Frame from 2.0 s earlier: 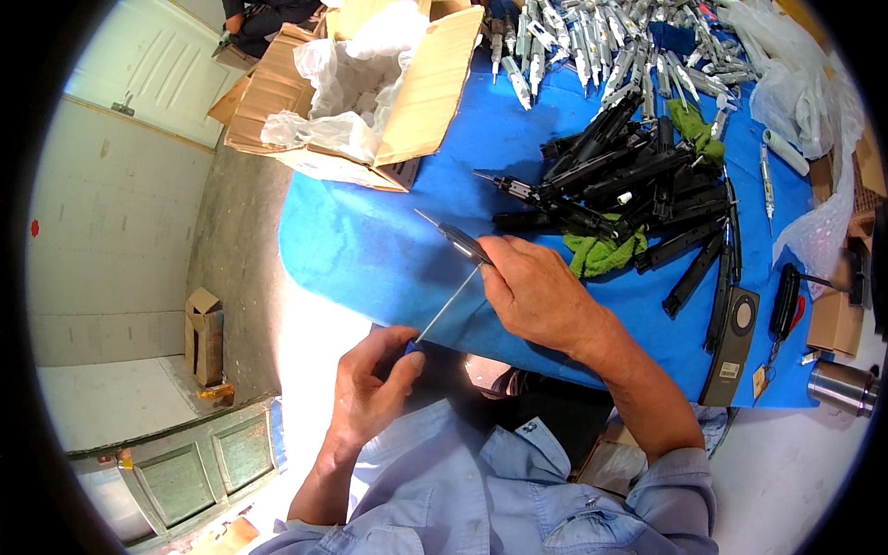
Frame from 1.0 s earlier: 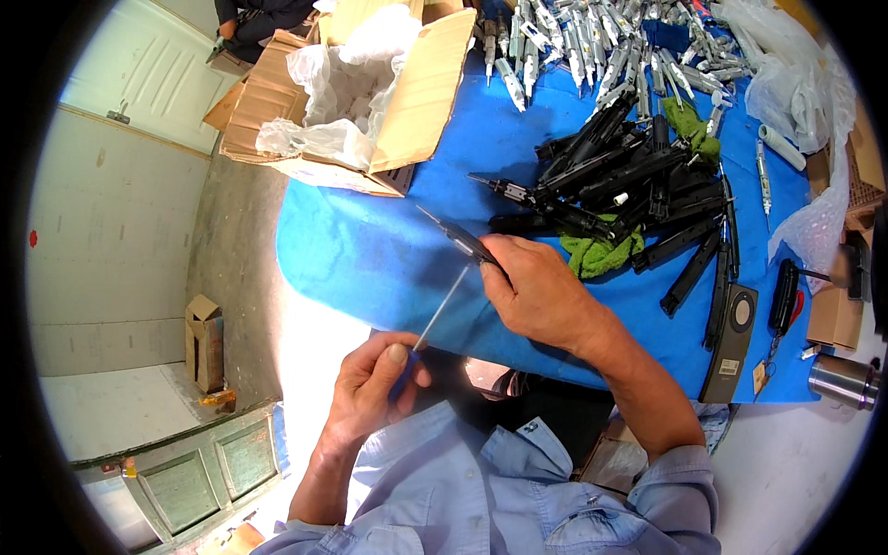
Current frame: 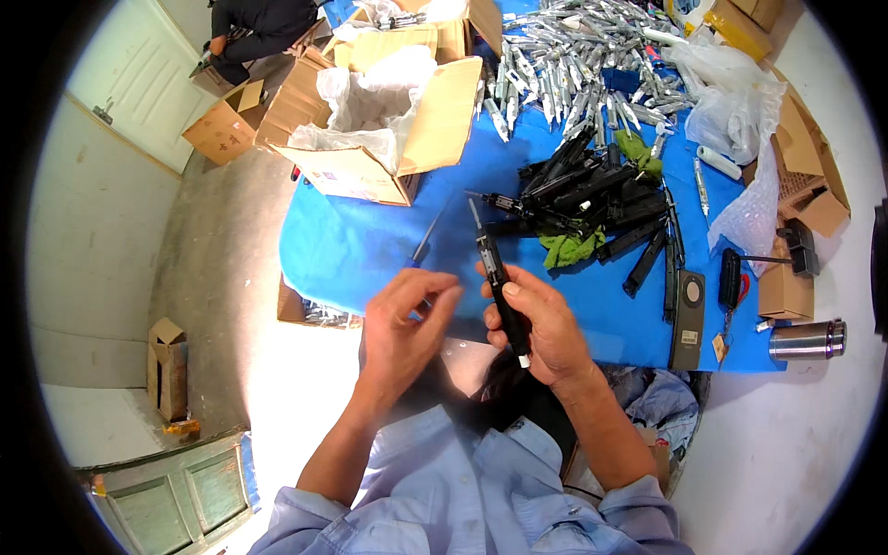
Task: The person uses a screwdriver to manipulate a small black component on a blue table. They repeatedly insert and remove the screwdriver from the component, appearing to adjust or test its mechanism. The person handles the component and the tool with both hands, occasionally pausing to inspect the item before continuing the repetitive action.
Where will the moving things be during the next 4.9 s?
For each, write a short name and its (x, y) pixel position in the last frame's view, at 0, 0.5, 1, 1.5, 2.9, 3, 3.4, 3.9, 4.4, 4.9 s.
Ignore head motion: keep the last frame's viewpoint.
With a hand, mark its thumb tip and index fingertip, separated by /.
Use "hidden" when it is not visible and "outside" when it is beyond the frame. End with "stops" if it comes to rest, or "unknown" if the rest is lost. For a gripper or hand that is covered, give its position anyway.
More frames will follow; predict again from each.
black component with metal tip: (501, 287) (492, 303) (494, 301) (494, 296) (542, 281) (541, 281) (534, 278) (535, 284) (528, 291) (527, 292)
left hand: (453, 294)/(452, 285) (479, 313)/(478, 309) (481, 307)/(476, 307) (484, 299)/(481, 297) (477, 306)/(471, 303) (474, 306)/(469, 304) (464, 303)/(458, 300) (455, 308)/(458, 297) (442, 305)/(439, 301) (310, 72)/(306, 63)
right hand: (507, 285)/(482, 268) (497, 319)/(480, 288) (490, 317)/(484, 285) (495, 306)/(478, 285) (534, 300)/(539, 279) (534, 300)/(539, 279) (529, 299)/(537, 278) (530, 301)/(538, 277) (523, 311)/(533, 286) (522, 310)/(530, 287)

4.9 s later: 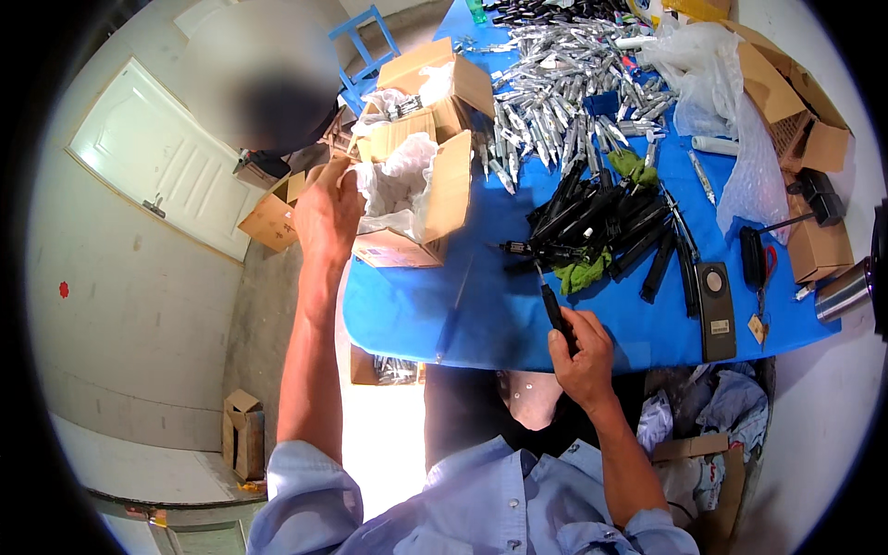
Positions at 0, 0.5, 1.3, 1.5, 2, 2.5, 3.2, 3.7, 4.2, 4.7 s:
blue-handled screwdriver: (454, 309) (454, 309) (459, 394) (459, 410) (474, 410) (478, 408) (478, 406) (481, 398) (477, 395) (475, 393)
black component with metal tip: (558, 319) (571, 303) (549, 357) (543, 372) stops
left hand: (346, 171)/(342, 164) (439, 336)/(421, 324) (450, 413)/(449, 393) (453, 428)/(451, 409) (467, 429)/(465, 410) (469, 423)/(471, 408) (468, 425)/(470, 408) (467, 414)/(474, 401) (465, 408)/(469, 390) (465, 406)/(462, 388)
right hand: (555, 335)/(560, 314) (570, 322)/(568, 306) (550, 358)/(535, 337) (541, 373)/(530, 356) (545, 379)/(538, 377) (542, 379)/(541, 378) stops

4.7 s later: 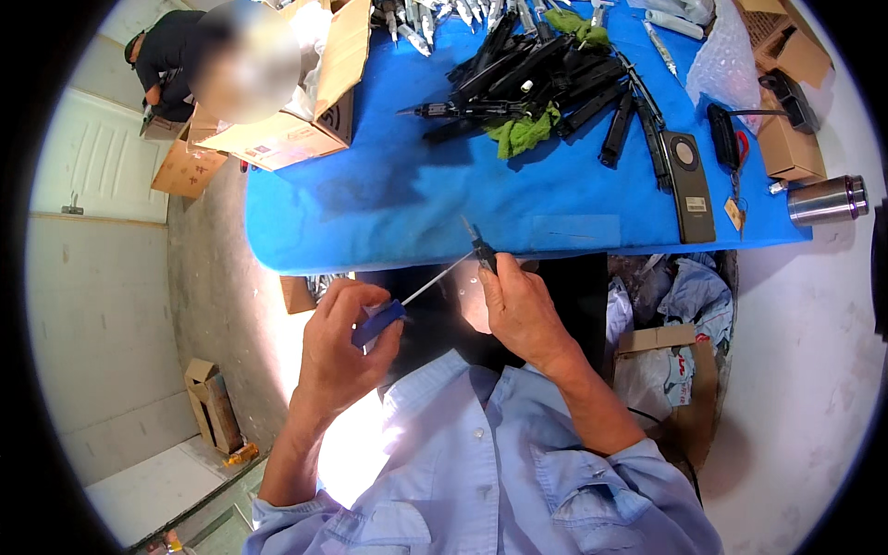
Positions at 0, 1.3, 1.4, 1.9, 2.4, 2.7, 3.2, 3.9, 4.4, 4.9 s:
left hand: (395, 324)/(384, 300) (394, 314)/(384, 296) (397, 317)/(385, 297) (390, 313)/(385, 294) (387, 324)/(386, 297) (383, 307)/(385, 295) (382, 314)/(382, 293) stops

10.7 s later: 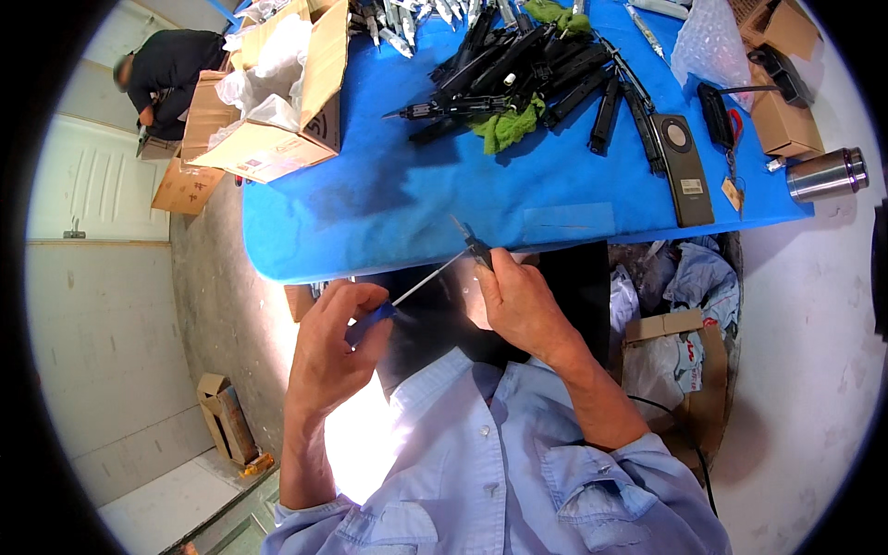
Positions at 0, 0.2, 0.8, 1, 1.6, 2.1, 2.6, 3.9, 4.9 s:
blue-handled screwdriver: (393, 305) (391, 304) (389, 306) (390, 304) (391, 307) (391, 306) (392, 304) (373, 245) (390, 192)
black component with metal tip: (483, 257) (482, 257) (482, 257) (483, 256) (482, 255) (482, 256) (489, 254) (455, 176) (456, 196)
left hand: (382, 323)/(379, 294) (376, 313)/(378, 294) (375, 316)/(377, 295) (369, 303)/(380, 292) (381, 310)/(384, 292) (384, 320)/(380, 294) (387, 318)/(378, 295) (364, 246)/(373, 242) (415, 199)/(409, 194)
right hand: (477, 273)/(488, 271) (476, 272)/(488, 269) (476, 272)/(489, 271) (476, 272)/(488, 270) (477, 271)/(489, 271) (476, 271)/(489, 270) (485, 266)/(497, 265) (451, 188)/(455, 172) (444, 209)/(446, 187)

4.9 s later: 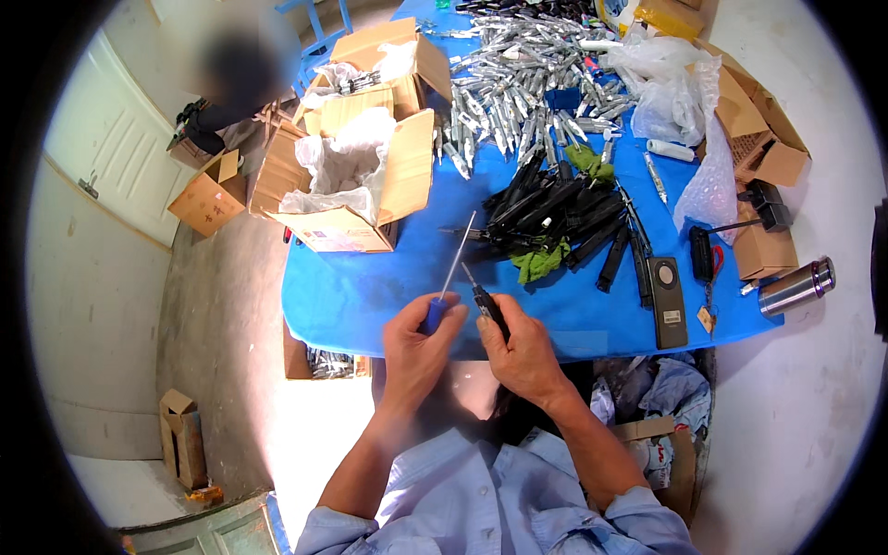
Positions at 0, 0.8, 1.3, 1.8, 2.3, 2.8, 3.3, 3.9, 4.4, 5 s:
blue-handled screwdriver: (440, 298) (441, 287) (304, 132) (263, 125) (363, 352) (365, 378) (371, 374) (384, 361) (433, 366) (432, 366)
black component with metal tip: (493, 312) (494, 308) (512, 304) (520, 308) (524, 299) (520, 291) (524, 294) (521, 297) (511, 306) (506, 315)
left hand: (461, 309)/(454, 303) (457, 292)/(453, 306) (316, 146)/(303, 160) (281, 130)/(276, 146) (372, 364)/(362, 349) (370, 399)/(362, 376) (375, 393)/(368, 370) (381, 381)/(379, 357) (426, 388)/(421, 362) (424, 388)/(422, 364)
right hand: (482, 321)/(485, 304) (484, 316)/(490, 293) (498, 312)/(500, 300) (502, 314)/(506, 298) (513, 306)/(508, 293) (508, 297)/(504, 281) (512, 297)/(504, 280) (510, 303)/(508, 299) (503, 314)/(496, 285) (498, 325)/(491, 291)

